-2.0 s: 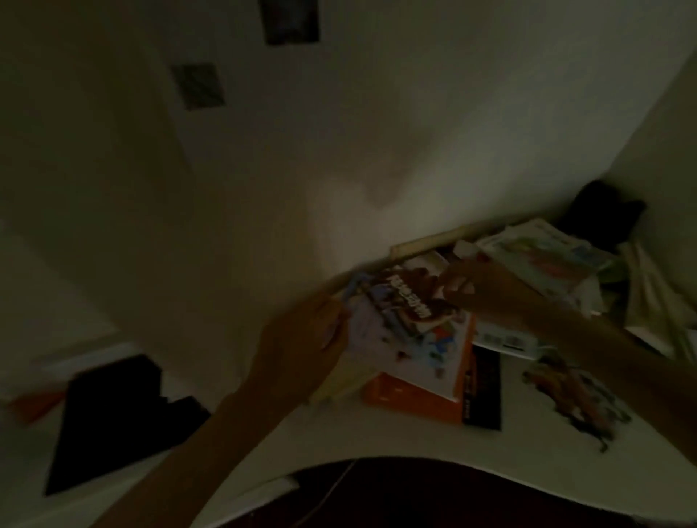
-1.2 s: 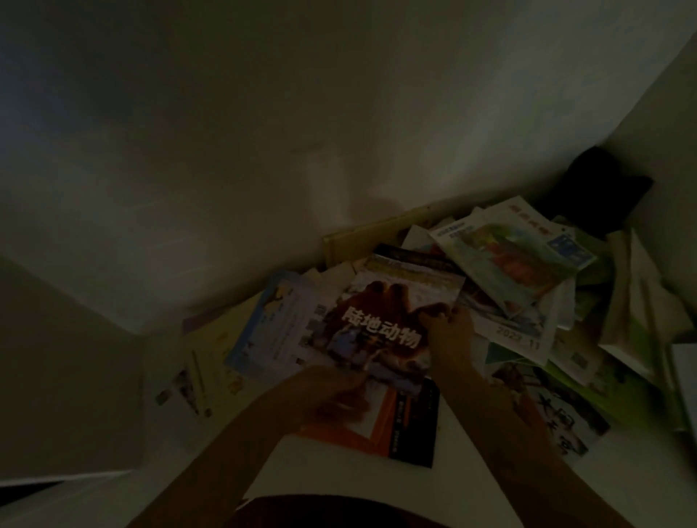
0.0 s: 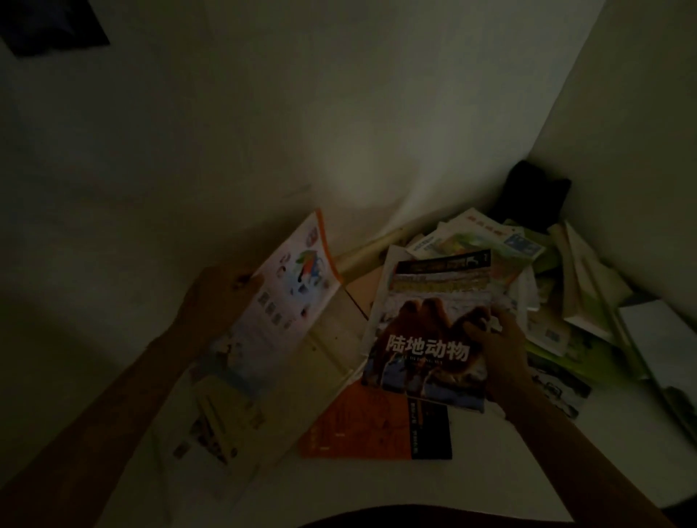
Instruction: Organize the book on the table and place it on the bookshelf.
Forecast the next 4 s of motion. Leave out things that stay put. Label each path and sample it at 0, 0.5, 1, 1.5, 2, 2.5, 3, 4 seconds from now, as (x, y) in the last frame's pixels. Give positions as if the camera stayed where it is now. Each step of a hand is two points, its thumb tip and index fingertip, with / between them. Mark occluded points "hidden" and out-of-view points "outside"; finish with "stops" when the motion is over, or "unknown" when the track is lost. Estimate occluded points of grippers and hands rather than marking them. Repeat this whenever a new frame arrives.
land animals book with camel cover: (432, 332) (424, 351) (387, 359) (442, 427) (440, 372) (461, 332) (385, 249) (359, 271)
white Duzhe magazine with dark floral cover: (270, 305) (321, 385) (241, 414) (368, 380) (376, 386) (400, 364) (388, 347) (399, 436)
yellow Modern Chinese textbook: (283, 397) (283, 397) (283, 397) (283, 397) (270, 391) (278, 401) (269, 405) (387, 350)
left hand: (265, 270)/(265, 273) (295, 329)/(308, 338) (252, 357)/(258, 343) (340, 371)/(331, 359) (269, 375)/(236, 359) (228, 401)/(182, 415) (245, 451)/(231, 456) (349, 288)/(341, 285)
right hand: (463, 322)/(476, 302) (451, 329)/(450, 322) (413, 336)/(412, 326) (391, 347)/(395, 338) (411, 363)/(419, 347) (433, 335)/(443, 320) (405, 310)/(405, 290) (385, 325)/(387, 303)

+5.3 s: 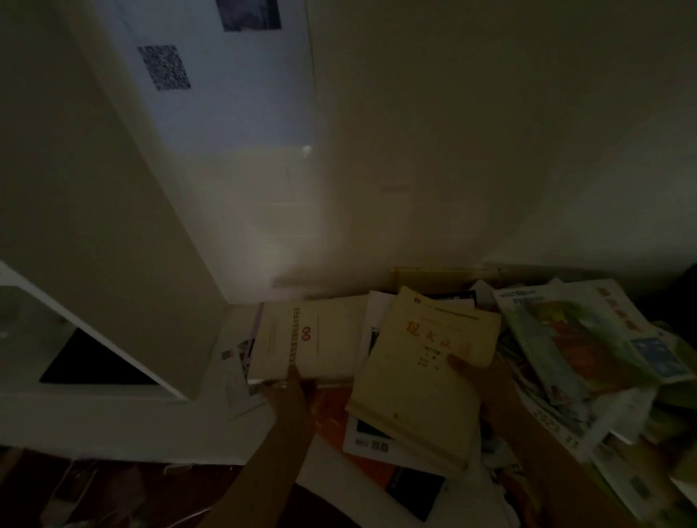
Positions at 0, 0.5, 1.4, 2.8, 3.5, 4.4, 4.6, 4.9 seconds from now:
white Duzhe magazine with dark floral cover: (372, 439) (382, 451) (382, 453) hidden hidden hidden hidden hidden
yellow Modern Chinese textbook: (425, 376) (430, 383) (477, 329) hidden hidden hidden hidden hidden
cream book with red title: (310, 340) (327, 315) (415, 370) hidden hidden hidden hidden hidden
left hand: (299, 363)/(274, 355) (271, 289)/(276, 271) (370, 318)/(373, 305) unknown

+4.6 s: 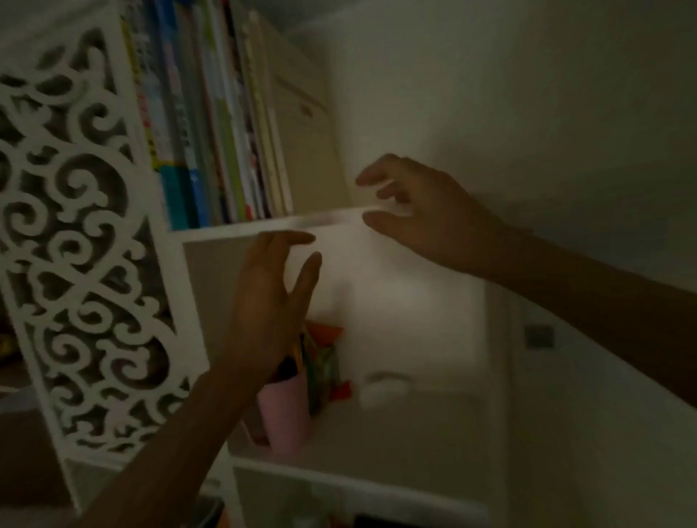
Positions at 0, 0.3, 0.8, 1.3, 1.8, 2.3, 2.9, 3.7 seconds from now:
left hand: (318, 257)/(315, 238) outside outside outside outside outside outside outside
right hand: (360, 212)/(353, 179) (659, 522)/(627, 489) outside outside outside outside outside outside

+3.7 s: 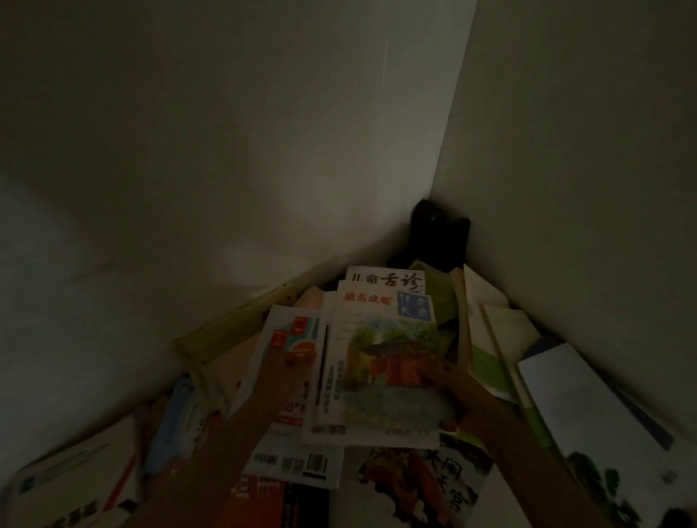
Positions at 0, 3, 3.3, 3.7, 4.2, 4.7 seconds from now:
magazine with painted cover and blue logo: (387, 365) (470, 255) (483, 250) (497, 259) (492, 268) (503, 214)
red essay magazine with white back: (285, 397) (455, 343) (475, 334) (484, 345) (478, 354) (464, 312)
white children's tongue diagnosis book: (387, 281) (387, 281) (387, 281) (410, 299) (429, 316) (429, 258)
pale pink book with dark spine: (234, 365) (293, 362) stops
left hand: (317, 355)/(309, 356) (325, 329)/(331, 324) (375, 307)/(359, 296) (390, 293)/(356, 289) (419, 309)/(386, 306) (400, 240)/(405, 254)
right hand: (416, 366)/(411, 362) (482, 329)/(490, 312) (495, 322)/(502, 307) (507, 333)/(513, 321) (493, 344)/(504, 329) (495, 313)/(497, 293)

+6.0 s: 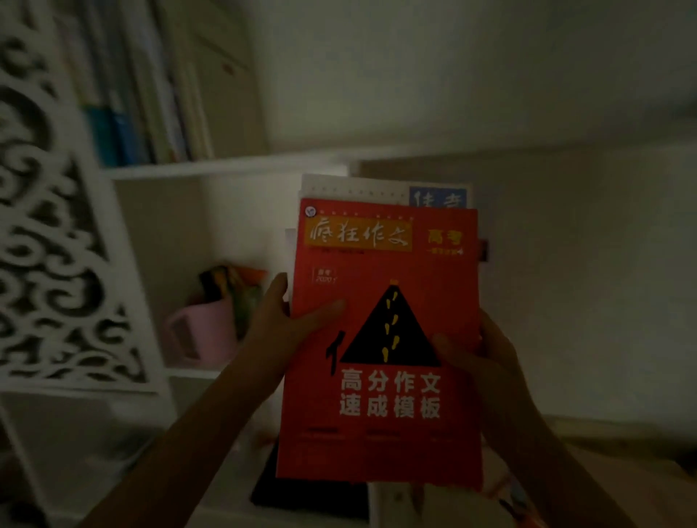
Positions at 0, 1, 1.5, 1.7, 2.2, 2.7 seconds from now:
magazine with painted cover and blue logo: (403, 193) (213, 65) (201, 70) (198, 69) (185, 66) hidden
red essay magazine with white back: (383, 340) (246, 76) (229, 69) (226, 72) (214, 71) hidden
white children's tongue diagnosis book: (291, 256) (203, 66) (191, 73) (193, 76) (184, 85) hidden
left hand: (342, 304)/(325, 274) (220, 49)/(187, 23) (196, 93)/(183, 52) (203, 111)/(180, 65) (243, 204)/(250, 193) (462, 497)/(469, 497)
right hand: (435, 339)/(438, 300) (239, 106)/(232, 81) (207, 126)/(217, 55) (197, 127)/(210, 54) (285, 181)/(277, 153) (619, 520)/(604, 491)

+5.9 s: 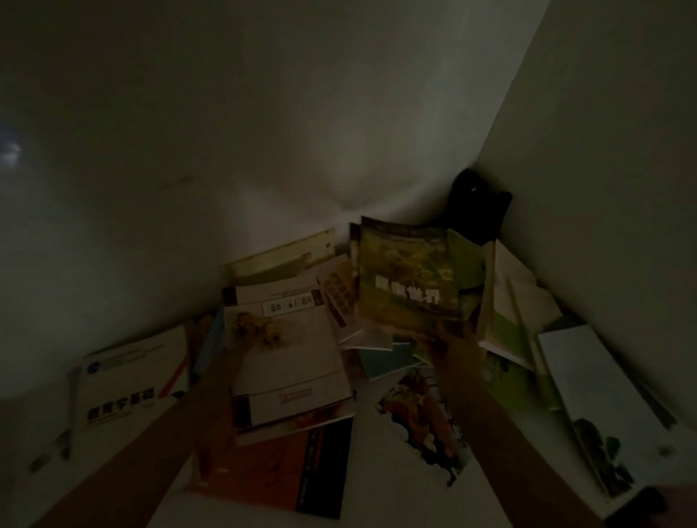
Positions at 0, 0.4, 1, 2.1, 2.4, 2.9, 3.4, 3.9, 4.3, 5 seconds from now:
pale pink book with dark spine: hidden (233, 304) (184, 320) (164, 317) (169, 315) (160, 323) (151, 328) (106, 335) hidden hidden
green insect world book: hidden (267, 391) (214, 414) (175, 508) (176, 509) (174, 519) outside (89, 371) hidden hidden
orange and white textbook: (338, 294) (338, 294) (312, 305) (213, 401) (213, 401) (210, 404) (128, 404) outside outside hidden
yellow Modern Chinese textbook: (281, 259) (281, 259) (281, 259) (288, 279) (293, 279) (345, 271) (226, 408) (210, 430) (4, 457) hidden

